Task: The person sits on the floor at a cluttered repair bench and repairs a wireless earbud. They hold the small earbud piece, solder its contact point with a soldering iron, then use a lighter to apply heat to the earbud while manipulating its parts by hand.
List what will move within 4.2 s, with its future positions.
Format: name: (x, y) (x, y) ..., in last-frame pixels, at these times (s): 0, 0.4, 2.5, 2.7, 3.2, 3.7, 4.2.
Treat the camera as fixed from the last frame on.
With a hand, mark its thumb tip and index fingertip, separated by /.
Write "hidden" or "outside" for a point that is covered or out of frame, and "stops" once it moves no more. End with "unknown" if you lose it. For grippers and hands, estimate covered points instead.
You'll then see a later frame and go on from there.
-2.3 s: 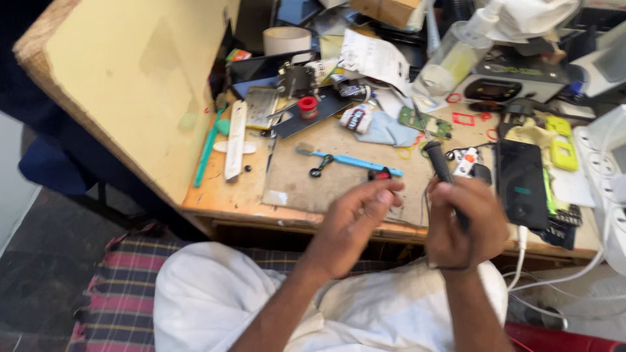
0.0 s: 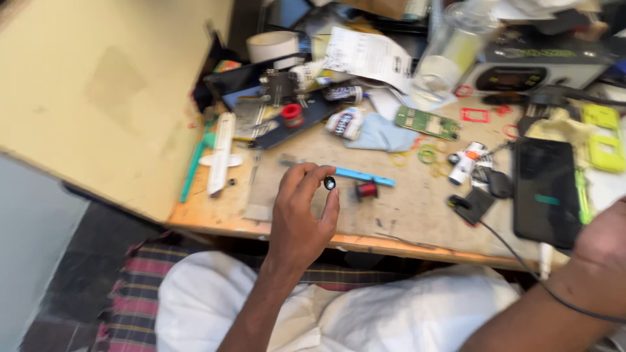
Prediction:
round black earbud speaker cap: (330, 183) (416, 168) (433, 189) stops
black spool of red wire: (367, 191) hidden (220, 183) (205, 196) stops
left hand: (341, 184)/(338, 161) (404, 178)/(417, 163) (245, 190)/(236, 172) (222, 193)/(207, 175) (236, 204)/(210, 181) (399, 208)/(396, 188) (462, 220)/(461, 197)
right hand: outside/(625, 209) outside unknown

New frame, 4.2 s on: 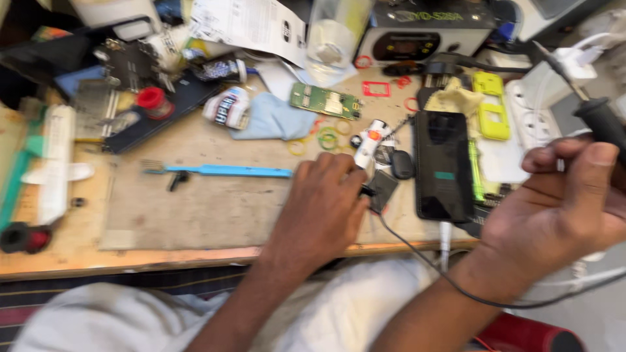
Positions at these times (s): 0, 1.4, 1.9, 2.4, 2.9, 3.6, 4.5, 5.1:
black soldering iron: (602, 119) (457, 121) (460, 126) (455, 129) (448, 135) (452, 139) (433, 135) (418, 136)
black earbud body with yellow battery: (367, 191) (393, 165) (394, 162) (391, 164) (390, 169) (386, 168) (377, 171) (378, 166)
left hand: (366, 204)/(363, 180) (390, 186)/(356, 133) (382, 176)/(373, 147) (373, 176)/(371, 149) (383, 189)/(379, 163) (376, 186)/(372, 171) (358, 182)/(361, 168) (364, 178)/(365, 159)
right hand: (611, 156)/(586, 167) (405, 169)/(473, 137) (408, 166)/(471, 141) (411, 162)/(465, 145) (410, 169)/(460, 150) (404, 173)/(461, 146) (395, 175)/(440, 148) (383, 178)/(422, 148)

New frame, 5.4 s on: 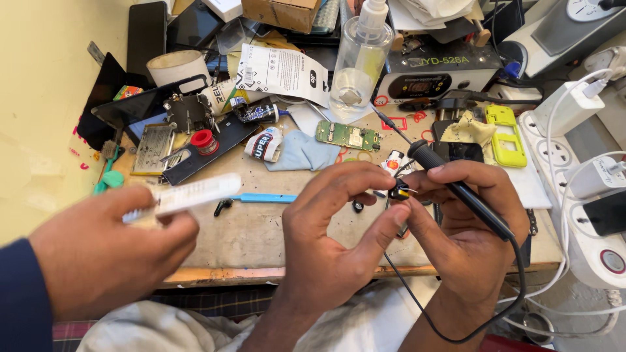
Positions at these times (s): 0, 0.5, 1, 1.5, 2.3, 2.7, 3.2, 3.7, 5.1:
black soldering iron: (432, 164) (439, 156) (383, 180) (373, 190) (414, 188) (435, 195) (440, 208) (437, 214) (373, 182)
black earbud body with yellow battery: (399, 191) (344, 195) (336, 208) (339, 210) (329, 224) (325, 222) (327, 219) (328, 219) (324, 203)
round black earbud speaker cap: (358, 206) (358, 206) (358, 206) (353, 208) (341, 212) stops
left hand: (393, 207)/(382, 182) (351, 204)/(340, 182) (337, 215)/(333, 195) (343, 216)/(336, 199) (335, 227)/(330, 209) (329, 228)/(328, 211) (328, 223)/(328, 208) (328, 223)/(329, 209) (328, 213)/(315, 175)
right hand: (405, 204)/(438, 171) (409, 191)/(438, 163) (379, 219)/(377, 186) (365, 222)/(364, 194) (420, 203)/(428, 184) (436, 201)/(435, 191) (451, 203)/(440, 202) (463, 207)/(443, 213) (353, 219)/(359, 204)

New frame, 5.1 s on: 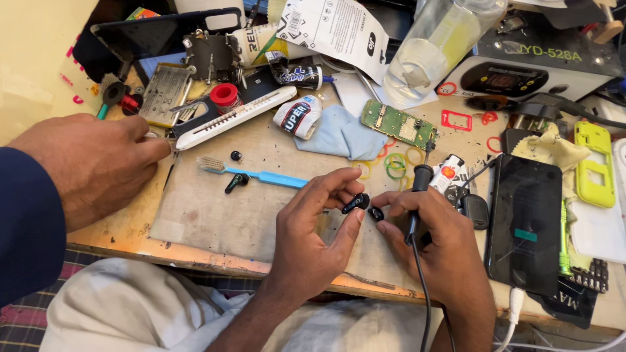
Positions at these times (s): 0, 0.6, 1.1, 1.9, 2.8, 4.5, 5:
black soldering iron: (420, 188) (504, 193) (528, 193) (516, 202) (467, 273) hidden (472, 206)
black earbud body with yellow battery: (358, 202) (363, 215) (361, 207) (361, 210) (365, 224) hidden (359, 200)
left hand: (359, 214)/(354, 168) (358, 226)/(369, 199) (357, 215)/(363, 195) (359, 216)/(366, 198) (363, 226)/(370, 210) unknown
right hand: (383, 224)/(396, 211) (494, 209)/(489, 191) (575, 249)/(532, 211) (582, 243)/(525, 218) (517, 266)/(477, 255) unknown

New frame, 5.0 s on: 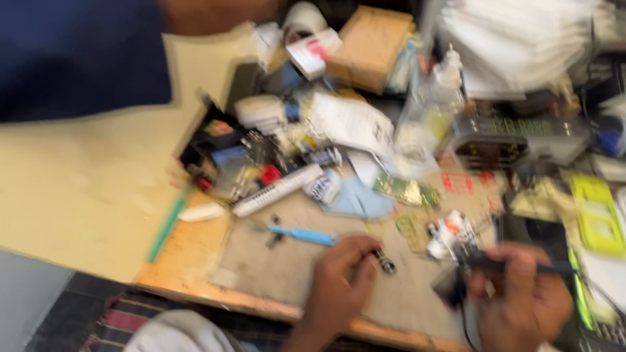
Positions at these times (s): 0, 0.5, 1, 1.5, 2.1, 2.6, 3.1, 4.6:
black soldering iron: (494, 263) (482, 289) (494, 333) (477, 348) (458, 325) (455, 323) (455, 320) (428, 259)
black earbud body with yellow battery: (379, 256) (378, 278) (382, 284) (383, 284) (380, 286) (380, 285) (380, 286) (368, 263)
left hand: (374, 250)/(378, 237) (371, 290)/(378, 275) (375, 293)/(382, 273) (378, 291)/(384, 270) (376, 293)/(382, 270) (376, 293)/(382, 269) (377, 292)/(383, 271) (364, 277)/(366, 262)
right hand: (527, 263)/(499, 263) (520, 294)/(508, 290) (529, 340)/(513, 326) outside/(490, 333) (493, 338)/(477, 317) (488, 336)/(474, 312) (492, 337)/(475, 313) (399, 301)/(420, 264)

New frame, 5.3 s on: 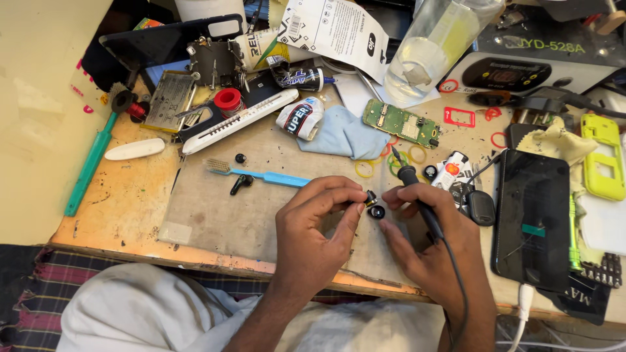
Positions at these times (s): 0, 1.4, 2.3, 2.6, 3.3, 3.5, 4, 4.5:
black soldering iron: (415, 188) (476, 188) (431, 201) (440, 185) (428, 175) (432, 173) (425, 180) (430, 182)
black earbud body with yellow battery: (369, 198) (351, 178) (355, 175) (351, 175) (364, 188) (363, 191) stops
round black earbud speaker cap: (377, 212) (377, 212) (370, 230) (379, 207) (364, 192) (365, 194) (367, 198) (366, 199)
left hand: (357, 206)/(361, 196) (337, 192)/(341, 179) (352, 188)/(360, 164) (352, 186)/(357, 160) (362, 198)/(365, 177) (365, 202)/(366, 180) (365, 206)/(366, 180) (360, 205)/(369, 184)
right hand: (383, 223)/(408, 191) (468, 210)/(470, 195) (385, 226)/(413, 213) (390, 211)/(427, 193) (376, 205)/(417, 188) (382, 201)/(425, 186) (390, 204)/(425, 191) (388, 208)/(427, 194)

